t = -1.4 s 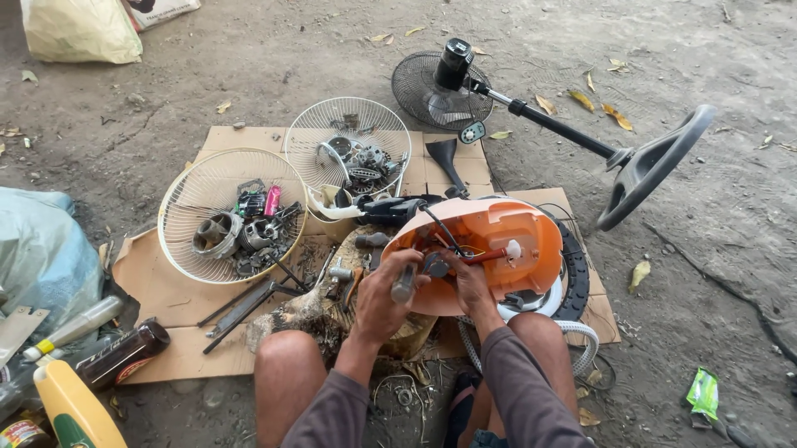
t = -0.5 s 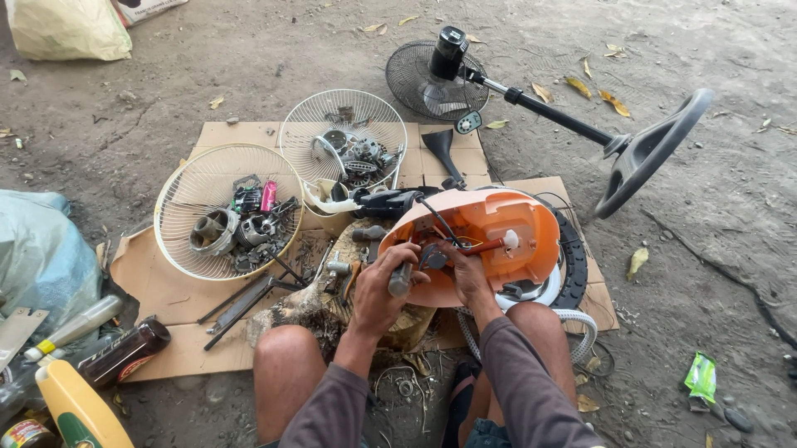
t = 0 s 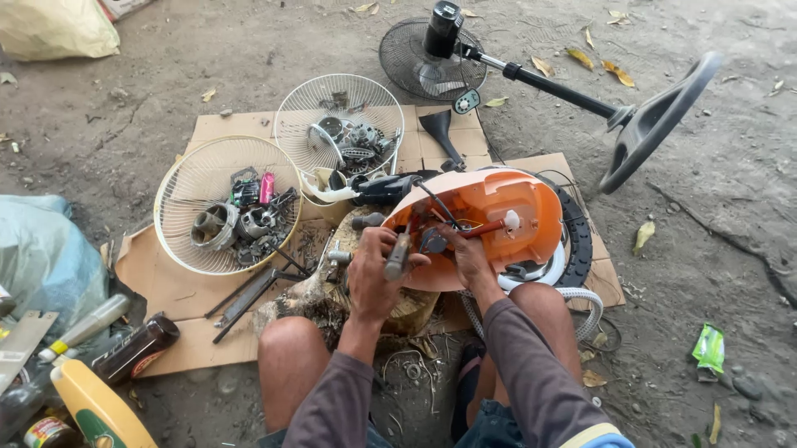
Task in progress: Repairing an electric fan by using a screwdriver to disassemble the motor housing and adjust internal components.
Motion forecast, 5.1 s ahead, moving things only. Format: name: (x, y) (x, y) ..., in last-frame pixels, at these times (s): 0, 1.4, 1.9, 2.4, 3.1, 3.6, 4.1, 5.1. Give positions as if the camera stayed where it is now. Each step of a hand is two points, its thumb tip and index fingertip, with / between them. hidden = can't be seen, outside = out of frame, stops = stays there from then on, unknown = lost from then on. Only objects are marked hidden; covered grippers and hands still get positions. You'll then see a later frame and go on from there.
orange plastic housing: (477, 228) (476, 222) (456, 219) (449, 222) (460, 231) (454, 238) stops
gray-handled screwdriver: (397, 255) (396, 259) (418, 264) (424, 256) (407, 275) (429, 262) (443, 254) (453, 248)
left hand: (404, 250)/(395, 233) (417, 253)/(413, 238) (434, 262)/(440, 247) (442, 259)/(445, 244) (429, 268)/(428, 263) (440, 262)/(439, 249) (450, 259)/(446, 236) (461, 254)/(453, 234)
right hand: (436, 228)/(447, 224) (431, 222)/(441, 221) (418, 256)/(414, 239) (507, 183)/(525, 177) (511, 191)/(525, 183) (509, 199)/(524, 193) (508, 201)/(520, 199) (519, 196)/(528, 207)

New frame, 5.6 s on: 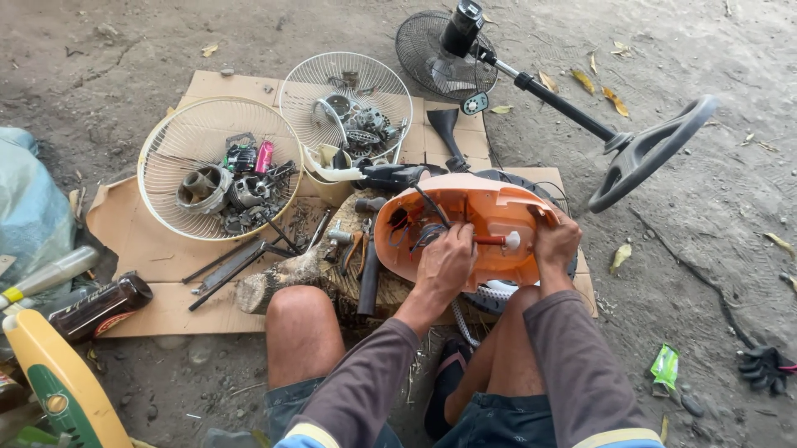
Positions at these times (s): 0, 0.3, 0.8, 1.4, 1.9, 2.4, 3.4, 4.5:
left hand: (473, 243)/(468, 226) (470, 241)/(469, 226) (471, 242)/(470, 226) (468, 248)/(479, 231) (474, 260)/(468, 228) (476, 237)/(462, 239) (475, 245)/(467, 232) (482, 250)/(471, 236)

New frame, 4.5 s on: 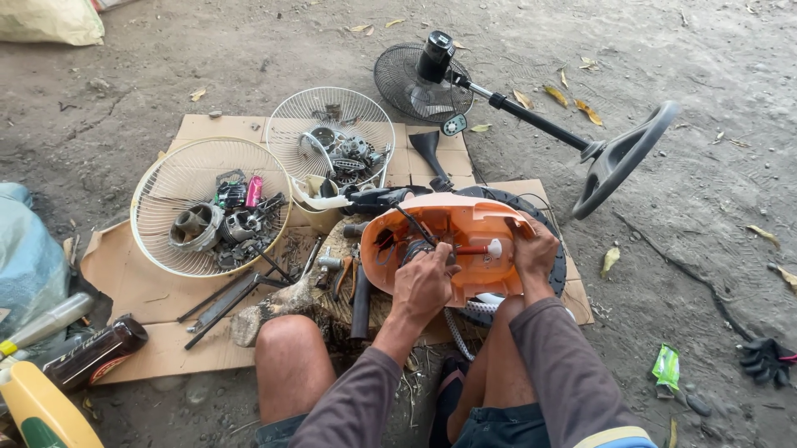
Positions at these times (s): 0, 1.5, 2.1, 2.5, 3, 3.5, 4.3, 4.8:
orange plastic housing: (448, 249) (448, 245) (449, 243) (445, 233) (441, 233) (432, 228) stops
gray-handled screwdriver: (451, 254) (450, 250) (458, 255) (439, 235) (434, 223) (421, 215) stops
left hand: (459, 265)/(448, 252) (459, 268)/(460, 251) (458, 261)/(459, 246) (441, 243)/(436, 225) (437, 230)/(434, 210) (421, 226)/(420, 207) (417, 213)/(424, 198) (415, 210)/(423, 198)
right hand: (503, 217)/(515, 213) (503, 215)/(515, 209) (505, 212)/(517, 207) (525, 205)/(522, 192) (526, 209)/(517, 207) (518, 212)/(510, 202) stops

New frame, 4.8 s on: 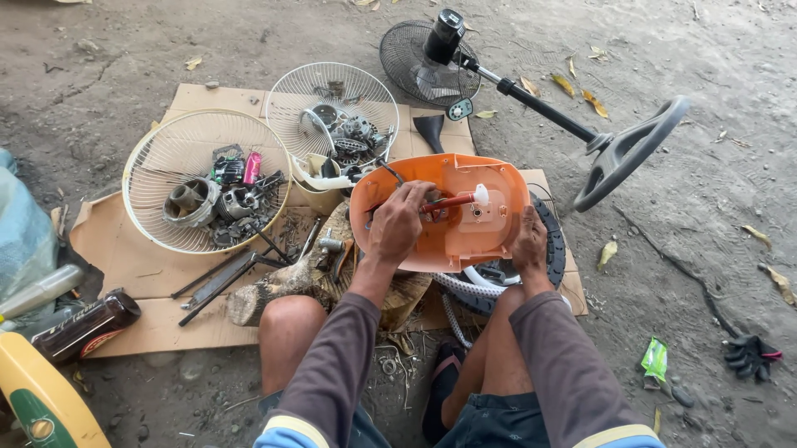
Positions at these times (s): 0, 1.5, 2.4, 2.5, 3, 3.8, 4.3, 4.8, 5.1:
right hand: (526, 201)/(521, 191) (526, 198)/(521, 186) (526, 200)/(519, 190) (528, 201)/(522, 190) (497, 206)/(509, 200) (497, 200)/(504, 202) stops

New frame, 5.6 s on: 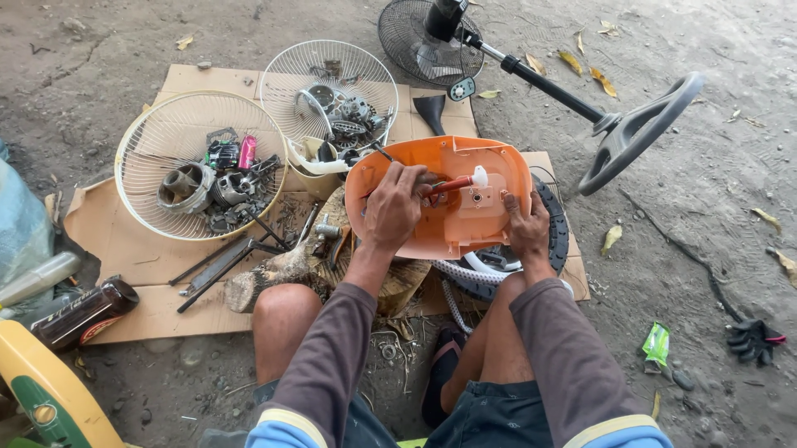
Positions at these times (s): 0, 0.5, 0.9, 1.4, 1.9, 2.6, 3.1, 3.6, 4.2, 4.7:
right hand: (502, 189)/(510, 188) (503, 189)/(510, 189) (504, 189)/(509, 192) (501, 190)/(510, 188) (501, 190)/(510, 188) (499, 195)/(511, 188) (499, 198)/(513, 188) (498, 197)/(512, 189) (500, 201)/(530, 177) (500, 198)/(532, 174)

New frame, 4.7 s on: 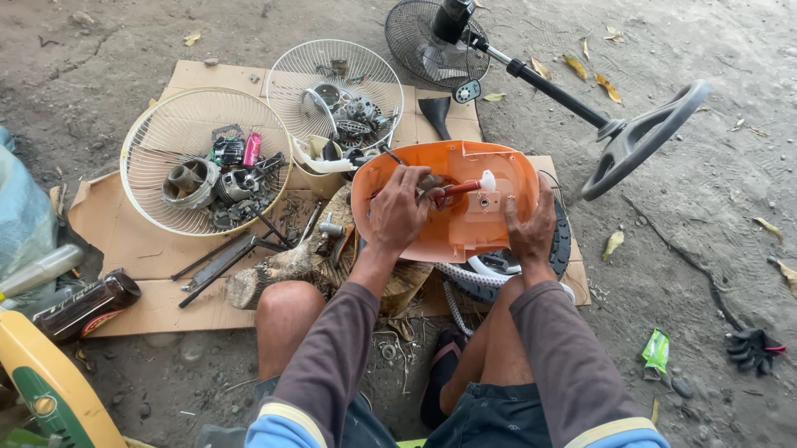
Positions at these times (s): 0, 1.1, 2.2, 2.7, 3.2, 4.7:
right hand: (502, 197)/(534, 173) (486, 202)/(535, 171) stops

